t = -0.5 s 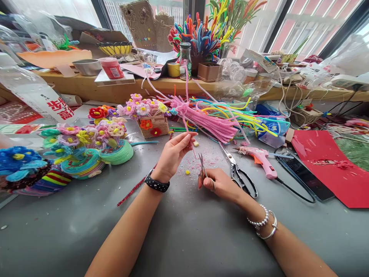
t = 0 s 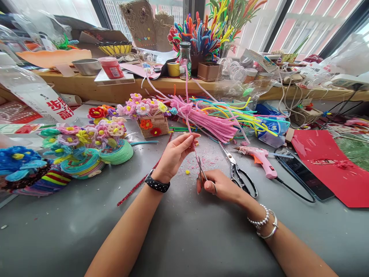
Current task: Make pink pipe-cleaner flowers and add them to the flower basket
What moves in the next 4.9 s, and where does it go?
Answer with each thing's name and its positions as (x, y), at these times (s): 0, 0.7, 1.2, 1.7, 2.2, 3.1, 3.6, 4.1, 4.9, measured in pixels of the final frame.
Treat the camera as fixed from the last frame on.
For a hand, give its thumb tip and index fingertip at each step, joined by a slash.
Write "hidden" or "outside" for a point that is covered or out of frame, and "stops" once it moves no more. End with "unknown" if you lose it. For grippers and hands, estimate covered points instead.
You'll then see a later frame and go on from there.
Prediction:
right hand: (206, 184)/(201, 194) (205, 185)/(200, 196) (205, 185)/(201, 196) (205, 185)/(202, 196) (204, 184)/(202, 196) (202, 181)/(208, 192) (203, 181)/(205, 194) (208, 176)/(205, 190) (201, 177)/(209, 188)

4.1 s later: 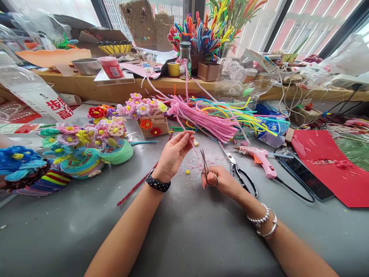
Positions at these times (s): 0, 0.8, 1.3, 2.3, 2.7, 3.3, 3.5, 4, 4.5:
pink pipe-cleaner flower with stem: (184, 129) (188, 129) (193, 132) (189, 130) (197, 134) (193, 134) (192, 134) (189, 133) (194, 137)
small silver scissors: (205, 167) (206, 171) (204, 170) (205, 167) (219, 160) (219, 159) (217, 160) (203, 170) (203, 173)
left hand: (189, 136)/(193, 133) (193, 138)/(197, 135) (197, 141)/(202, 140) (194, 138)/(199, 138) (202, 146)/(206, 143) (198, 141)/(202, 142) (197, 141)/(199, 144) (197, 140)/(195, 147) (200, 143)/(195, 149)
right hand: (208, 176)/(205, 189) (201, 176)/(209, 188) (206, 180)/(203, 189) (208, 175)/(203, 189) (207, 162)/(205, 168) (207, 164)/(207, 171) (210, 159)/(206, 172) (208, 180)/(200, 191) (203, 186)/(204, 194)

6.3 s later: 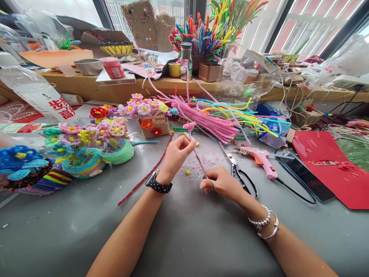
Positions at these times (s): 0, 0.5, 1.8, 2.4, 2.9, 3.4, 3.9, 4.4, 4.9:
pink pipe-cleaner flower with stem: (190, 138) (203, 138) (213, 141) (214, 143) (213, 140) (214, 140) (211, 140) (209, 144) (211, 145)
small silver scissors: (206, 175) (210, 167) (212, 163) (212, 164) (212, 163) (213, 163) (213, 163) (210, 162) (210, 164)
left hand: (197, 142)/(188, 151) (204, 145)/(198, 149) (212, 163)/(207, 169) (212, 167)/(208, 172) (212, 167)/(207, 172) (212, 171)/(208, 176) (212, 167)/(207, 173) (212, 167)/(204, 175) (212, 169)/(204, 177)
right hand: (198, 183)/(210, 192) (200, 173)/(214, 184) (209, 173)/(211, 182) (214, 174)/(209, 183) (210, 173)/(210, 184) (212, 173)/(212, 184) (204, 170)/(213, 181) (205, 174)/(208, 185) (210, 175)/(207, 185)

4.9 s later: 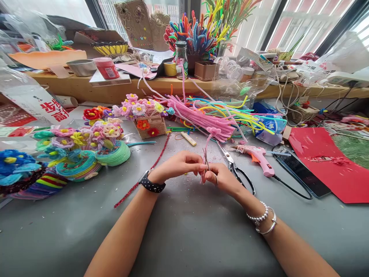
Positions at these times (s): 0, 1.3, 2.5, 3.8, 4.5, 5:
pink pipe-cleaner flower with stem: (207, 145) (202, 148) (204, 151) (203, 153) stops
left hand: (208, 168)/(200, 177) (207, 176)/(199, 182) (207, 161)/(203, 167) (206, 159)/(201, 164) stops
right hand: (205, 174)/(204, 184) (201, 171)/(205, 184) (203, 169)/(206, 182) (203, 171)/(204, 185) (203, 169)/(205, 186) (206, 165)/(206, 185)

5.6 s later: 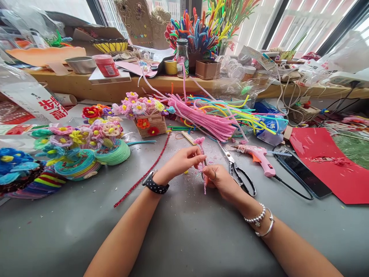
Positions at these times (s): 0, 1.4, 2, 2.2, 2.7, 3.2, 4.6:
right hand: (203, 166)/(207, 184) (208, 165)/(207, 184) (214, 158)/(204, 184) (213, 160)/(204, 185) (211, 160)/(206, 182) (213, 159)/(204, 183) (203, 165)/(204, 183)

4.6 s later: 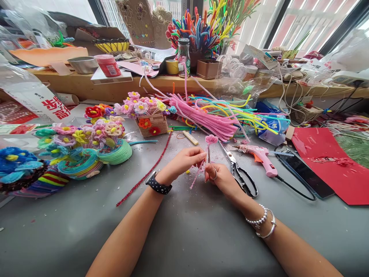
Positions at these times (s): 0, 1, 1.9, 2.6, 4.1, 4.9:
pink pipe-cleaner flower with stem: (207, 151) (207, 149) (206, 150) (205, 149) (192, 137) (193, 137)
small silver scissors: (209, 160) (210, 160) (210, 161) (210, 162) (203, 171) (202, 172)
left hand: (209, 154)/(204, 164) (206, 155)/(200, 164) (208, 161)/(206, 164) (206, 158)/(205, 162) (199, 142)/(196, 145) (199, 142)/(194, 147)
right hand: (205, 164)/(206, 182) (203, 166)/(209, 181) (202, 167)/(209, 181) (203, 168)/(211, 181) (199, 180)/(207, 190) (197, 184)/(208, 189)

